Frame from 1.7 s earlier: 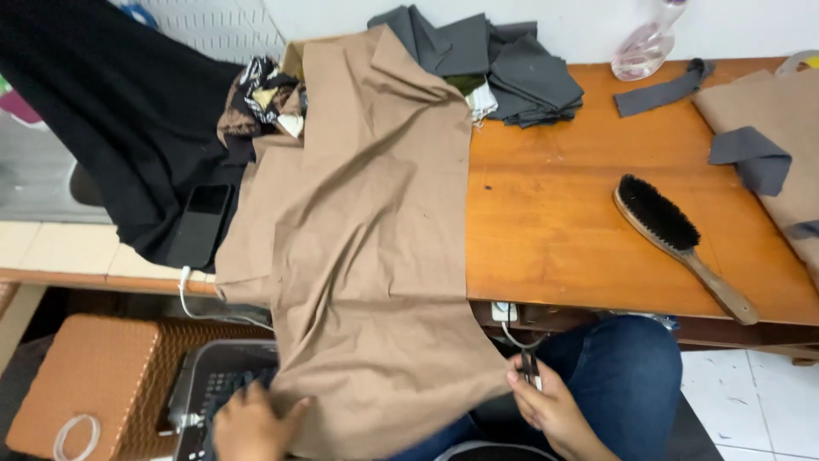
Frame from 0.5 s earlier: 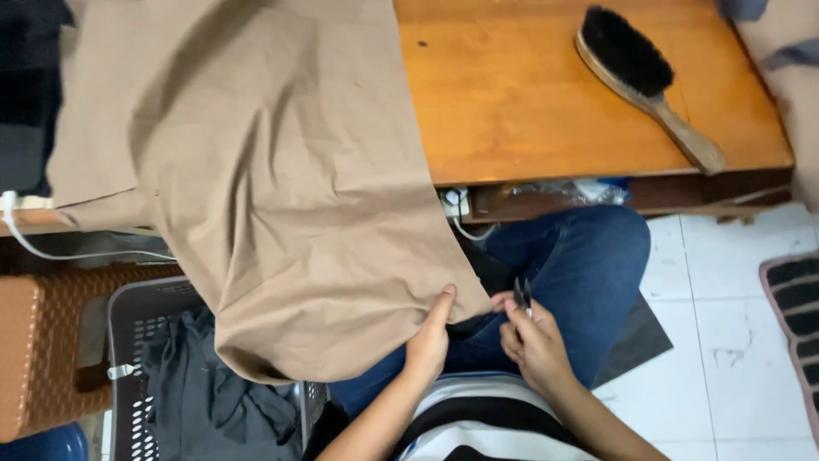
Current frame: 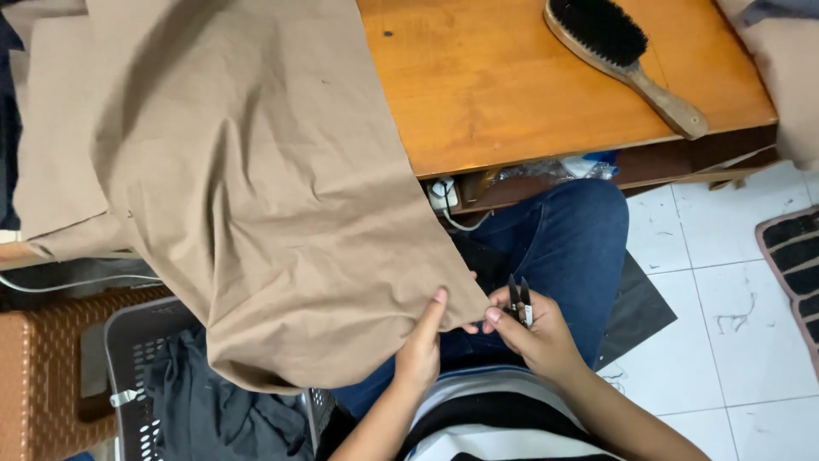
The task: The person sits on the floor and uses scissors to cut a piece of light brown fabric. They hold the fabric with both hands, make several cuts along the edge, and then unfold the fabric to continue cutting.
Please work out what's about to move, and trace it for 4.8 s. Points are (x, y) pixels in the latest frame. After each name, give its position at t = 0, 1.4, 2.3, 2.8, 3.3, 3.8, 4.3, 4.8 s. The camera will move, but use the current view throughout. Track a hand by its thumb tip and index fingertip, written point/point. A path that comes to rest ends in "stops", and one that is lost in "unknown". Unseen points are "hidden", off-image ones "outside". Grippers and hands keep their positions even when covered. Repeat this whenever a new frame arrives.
small black thread scissors: (521, 303) (501, 337) (497, 332) (497, 332) (502, 335) (506, 338) (499, 334) (497, 336)
left hand: (443, 292)/(466, 275) (475, 321)/(452, 303) (475, 324)/(464, 318) (477, 325)/(447, 298) (475, 323)/(460, 306) (478, 322)/(488, 335) (477, 324)/(476, 336) (478, 321)/(478, 305)
right hand: (489, 310)/(487, 312) (504, 321)/(504, 357) (499, 319)/(501, 356) (495, 318)/(503, 363) (502, 315)/(502, 353) (507, 316)/(504, 360) (500, 316)/(504, 361) (499, 318)/(499, 363)

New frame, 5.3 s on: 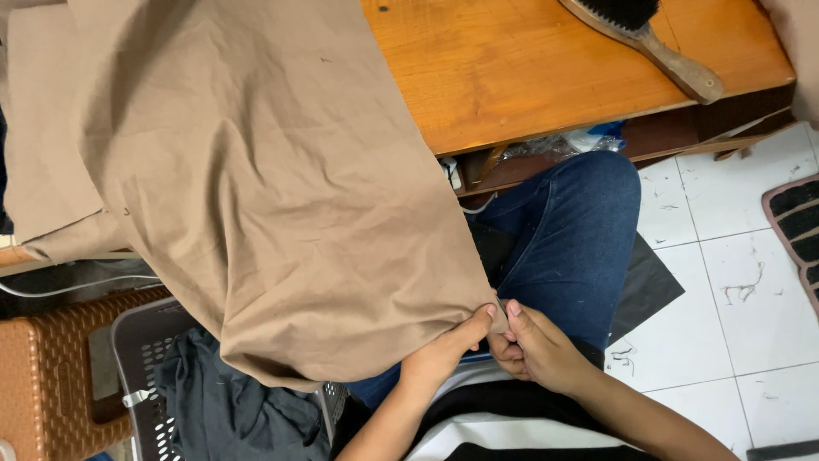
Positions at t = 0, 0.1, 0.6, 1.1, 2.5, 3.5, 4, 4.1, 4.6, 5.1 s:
small black thread scissors: (505, 312) (505, 312) (503, 309) (504, 310) (505, 303) (506, 300) (507, 298) stops
left hand: (492, 307)/(491, 292) (492, 306)/(491, 299) (492, 307)/(490, 297) (494, 307)/(480, 341) (499, 307)/(495, 320) (505, 307)/(504, 319) (492, 295)/(504, 289) (491, 295)/(503, 285) (497, 295)/(501, 271) (498, 295)/(499, 269)
right hand: (511, 300)/(519, 354) (513, 301)/(518, 355) (510, 301)/(515, 348) (508, 299)/(498, 350) (511, 296)/(515, 344) (510, 291)/(510, 336) (511, 293)/(504, 332) (512, 291)/(504, 328) (513, 286)/(497, 333) (513, 285)/(488, 327)

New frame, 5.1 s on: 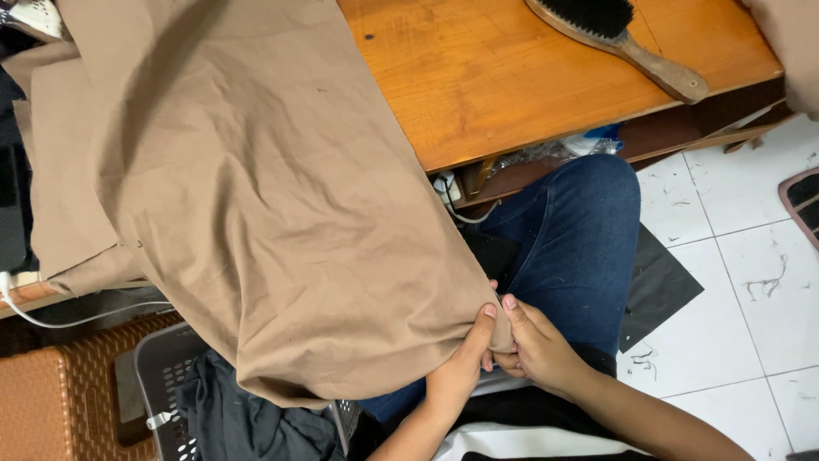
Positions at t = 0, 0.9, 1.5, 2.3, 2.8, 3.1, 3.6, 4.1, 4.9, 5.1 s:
right hand: (507, 297)/(485, 339) (504, 295)/(485, 330) (506, 295)/(482, 331) (505, 292)/(481, 335) (505, 290)/(483, 333) (503, 291)/(480, 331) (505, 290)/(476, 325) stops

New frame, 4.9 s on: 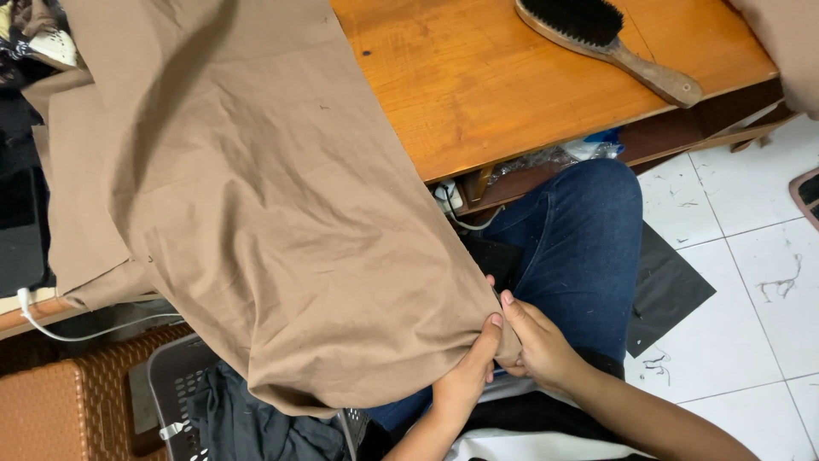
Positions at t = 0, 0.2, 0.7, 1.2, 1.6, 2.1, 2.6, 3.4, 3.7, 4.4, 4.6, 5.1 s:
light brown fabric piece: (275, 182) (275, 181) (276, 180) (274, 181) (274, 182) (275, 181) (277, 181) (281, 184) (292, 181) (186, 127) (186, 125) (193, 121)
small black thread scissors: (500, 302) (501, 300) (500, 298) (500, 298) (501, 296) (502, 296) (507, 307) (524, 284) (530, 270) (416, 163) (400, 170) (439, 168)
left hand: (495, 316)/(487, 280) (495, 316)/(486, 281) (497, 315)/(486, 280) (496, 317)/(484, 278) (497, 318)/(482, 278) (502, 319)/(504, 307) (500, 317)/(484, 367) (465, 272)/(466, 261) (482, 253)/(484, 244) (330, 141)/(345, 120) (325, 220)/(332, 171) (350, 134)/(355, 108)
right hand: (504, 293)/(478, 336) (503, 291)/(473, 332) (502, 290)/(465, 321) (502, 288)/(465, 315) (501, 288)/(469, 327) (499, 284)/(469, 319) (505, 283)/(469, 293) (502, 289)/(507, 293) (509, 279)/(514, 283) (384, 176)/(397, 184) (375, 186)/(385, 186) (412, 177)/(424, 186)

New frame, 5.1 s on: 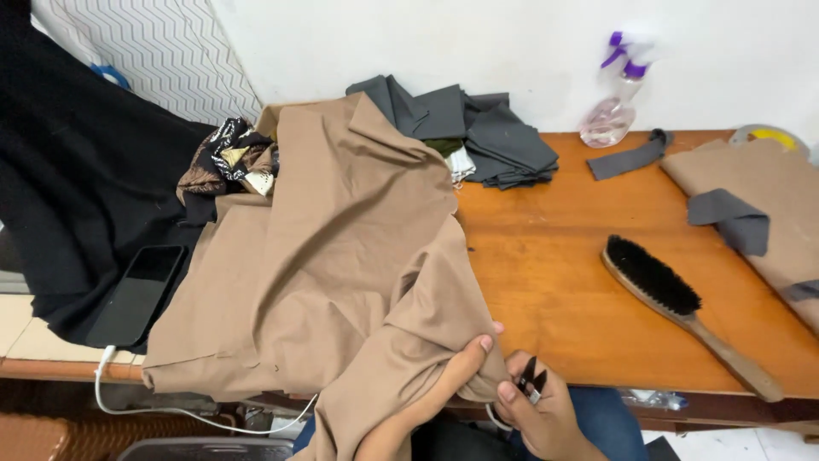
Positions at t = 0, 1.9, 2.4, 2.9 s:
light brown fabric piece: (352, 282) (380, 257) stops
small black thread scissors: (531, 384) (512, 374) (511, 370) (509, 364)
left hand: (487, 347)/(490, 323) (436, 351)/(482, 344) (441, 346)/(482, 341) (445, 351)/(489, 344)
right hand: (505, 384)/(510, 394) (508, 346)/(481, 358) (508, 342)/(500, 374) (506, 340)/(491, 363)

